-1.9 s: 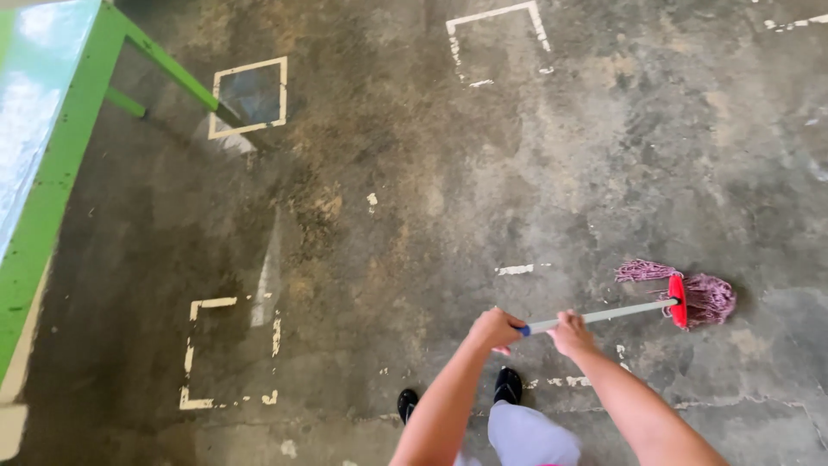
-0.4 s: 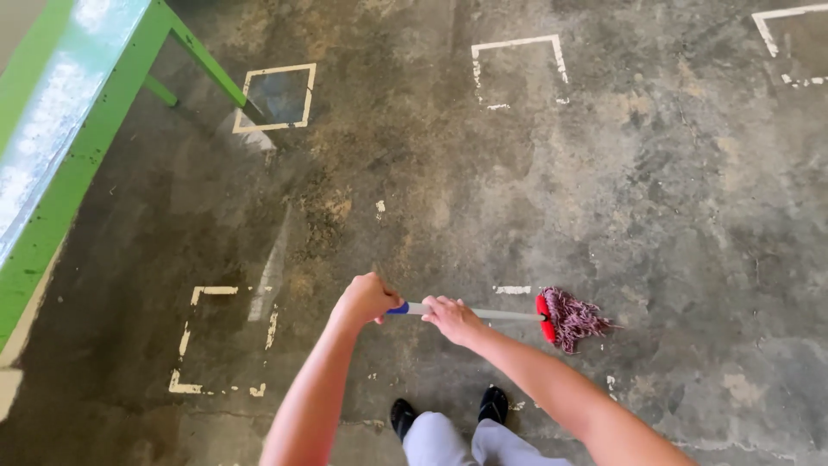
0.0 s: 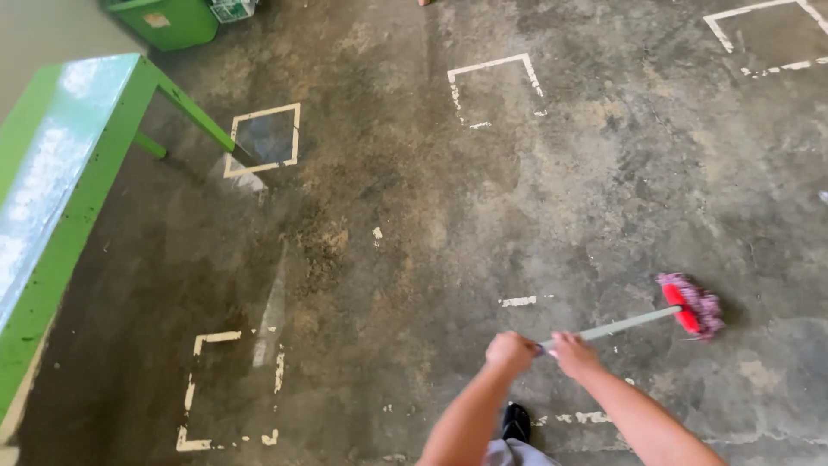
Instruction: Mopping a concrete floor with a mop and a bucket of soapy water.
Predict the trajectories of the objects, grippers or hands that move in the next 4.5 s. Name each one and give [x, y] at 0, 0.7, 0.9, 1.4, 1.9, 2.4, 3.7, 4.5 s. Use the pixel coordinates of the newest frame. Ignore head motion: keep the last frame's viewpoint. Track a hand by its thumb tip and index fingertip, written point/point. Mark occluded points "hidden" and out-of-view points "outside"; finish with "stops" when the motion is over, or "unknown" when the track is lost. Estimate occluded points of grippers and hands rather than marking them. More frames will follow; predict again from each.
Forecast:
string mop with red head and gray handle: [624, 324] [490, 335] [577, 324] [650, 337] [662, 337] [676, 333] [651, 350] [782, 336]
left hand: [537, 351]/[534, 344] [392, 350]/[389, 347] [489, 334]/[491, 330] [557, 354]/[549, 351] [575, 354]/[566, 350] [587, 355]/[574, 349] [561, 361]/[551, 355] [689, 347]/[675, 347]
right hand: [550, 351]/[555, 339] [414, 354]/[418, 347] [507, 335]/[506, 328] [555, 355]/[555, 344] [580, 354]/[578, 349] [575, 355]/[577, 350] [566, 364]/[568, 355] [671, 352]/[675, 344]

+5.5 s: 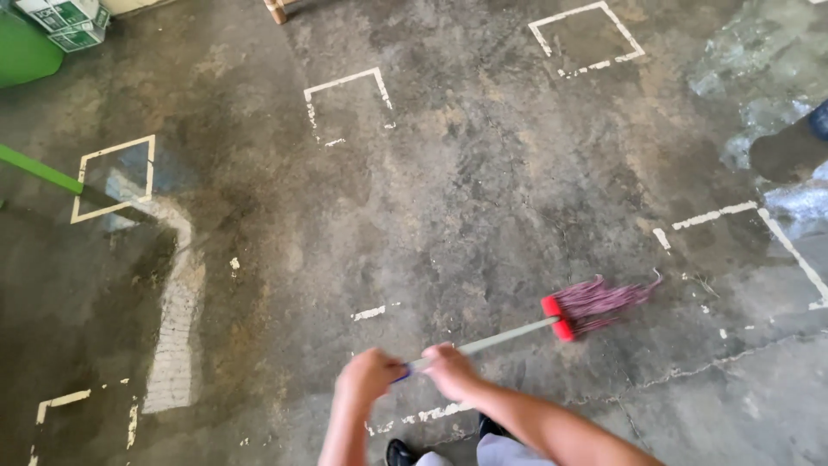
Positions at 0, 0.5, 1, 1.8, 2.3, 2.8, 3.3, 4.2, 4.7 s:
string mop with red head and gray handle: [498, 339] [570, 336] [486, 341] [649, 298] [591, 335] [669, 317] [655, 330] [610, 342] [794, 296]
left hand: [408, 368]/[404, 366] [494, 365]/[487, 365] [397, 376]/[395, 372] [578, 340]/[564, 340] [515, 366]/[507, 365] [597, 355]/[585, 353] [591, 351]/[581, 355] [536, 384]/[522, 379] [728, 335]/[712, 335]
right hand: [428, 369]/[431, 359] [509, 361]/[504, 356] [422, 369]/[423, 363] [577, 336]/[581, 316] [524, 360]/[525, 366] [587, 353]/[587, 341] [582, 356]/[577, 351] [532, 380]/[531, 371] [704, 334]/[702, 321]

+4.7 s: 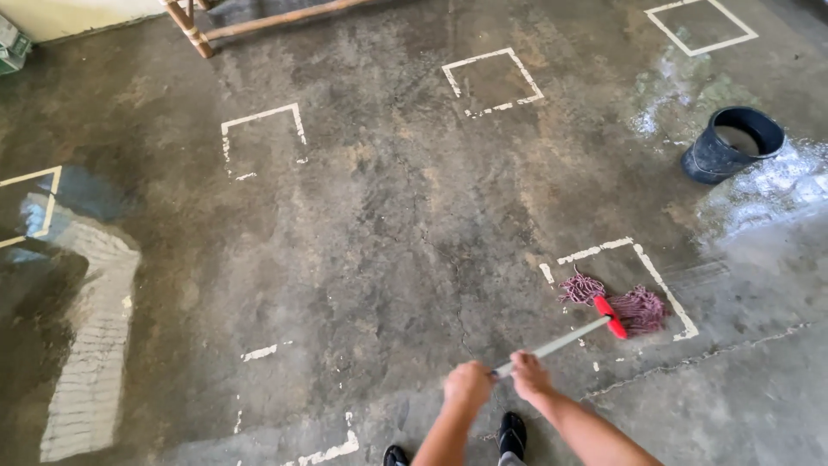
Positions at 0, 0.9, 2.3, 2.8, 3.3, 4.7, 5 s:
string mop with red head and gray handle: [569, 338] [619, 318] [563, 331] [569, 333] [571, 328] [542, 322] [639, 310]
left hand: [490, 378]/[483, 377] [548, 351]/[540, 351] [488, 366]/[478, 360] [512, 365]/[501, 366] [498, 360]/[486, 356] [487, 345]/[478, 340] [586, 329]/[576, 325]
right hand: [509, 371]/[510, 358] [558, 349]/[557, 342] [490, 360]/[486, 355] [505, 359]/[503, 357] [492, 357]/[490, 358] [472, 349]/[463, 340] [567, 327]/[560, 321]

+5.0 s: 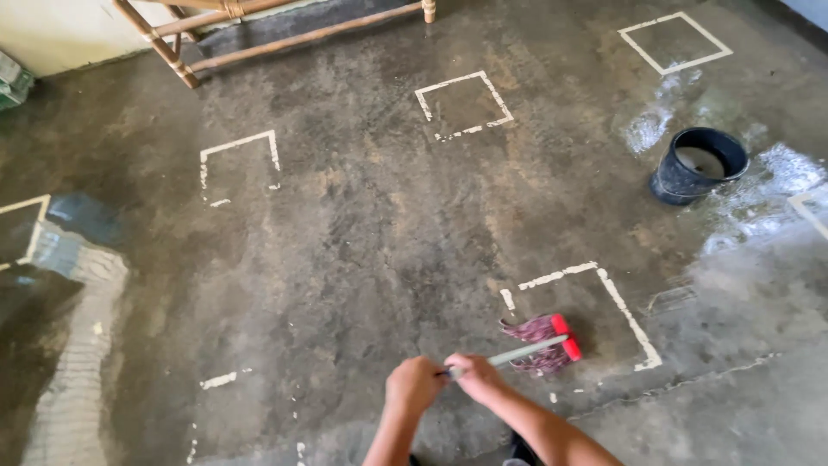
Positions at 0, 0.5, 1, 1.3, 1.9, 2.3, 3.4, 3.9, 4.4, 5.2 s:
string mop with red head and gray handle: [517, 353] [575, 332] [595, 329] [681, 317] [569, 336] [636, 313] [762, 287] [715, 290] [728, 299] outside
left hand: [448, 377]/[442, 371] [499, 371]/[490, 368] [529, 369]/[521, 364] [605, 348]/[598, 347] [501, 360]/[490, 357] [569, 348]/[562, 345] [692, 313]/[674, 311] [672, 307]/[655, 310] [660, 323]/[642, 322] [778, 294]/[758, 297]
right hand: [456, 368]/[449, 361] [497, 370]/[494, 350] [527, 363]/[522, 347] [598, 343]/[596, 336] [487, 358]/[483, 352] [563, 342]/[558, 337] [661, 310]/[655, 310] [644, 313]/[636, 313] [635, 328]/[628, 329] [755, 302]/[751, 283]

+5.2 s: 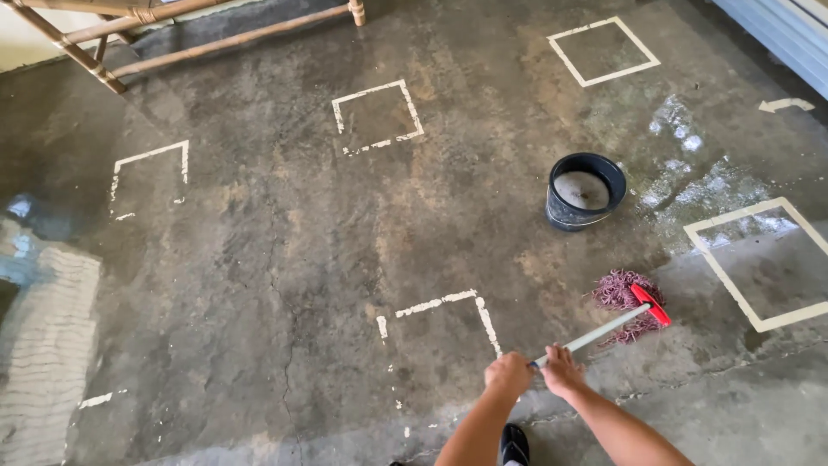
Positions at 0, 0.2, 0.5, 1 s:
string mop with red head and gray handle: [602, 330] [557, 334] [504, 350] [637, 336]
left hand: [528, 367]/[518, 366] [481, 367]/[465, 372] [428, 385]/[421, 382] [557, 366]/[546, 363]
right hand: [536, 366]/[540, 345] [490, 369]/[490, 365] [433, 383]/[446, 378] [561, 366]/[560, 358]

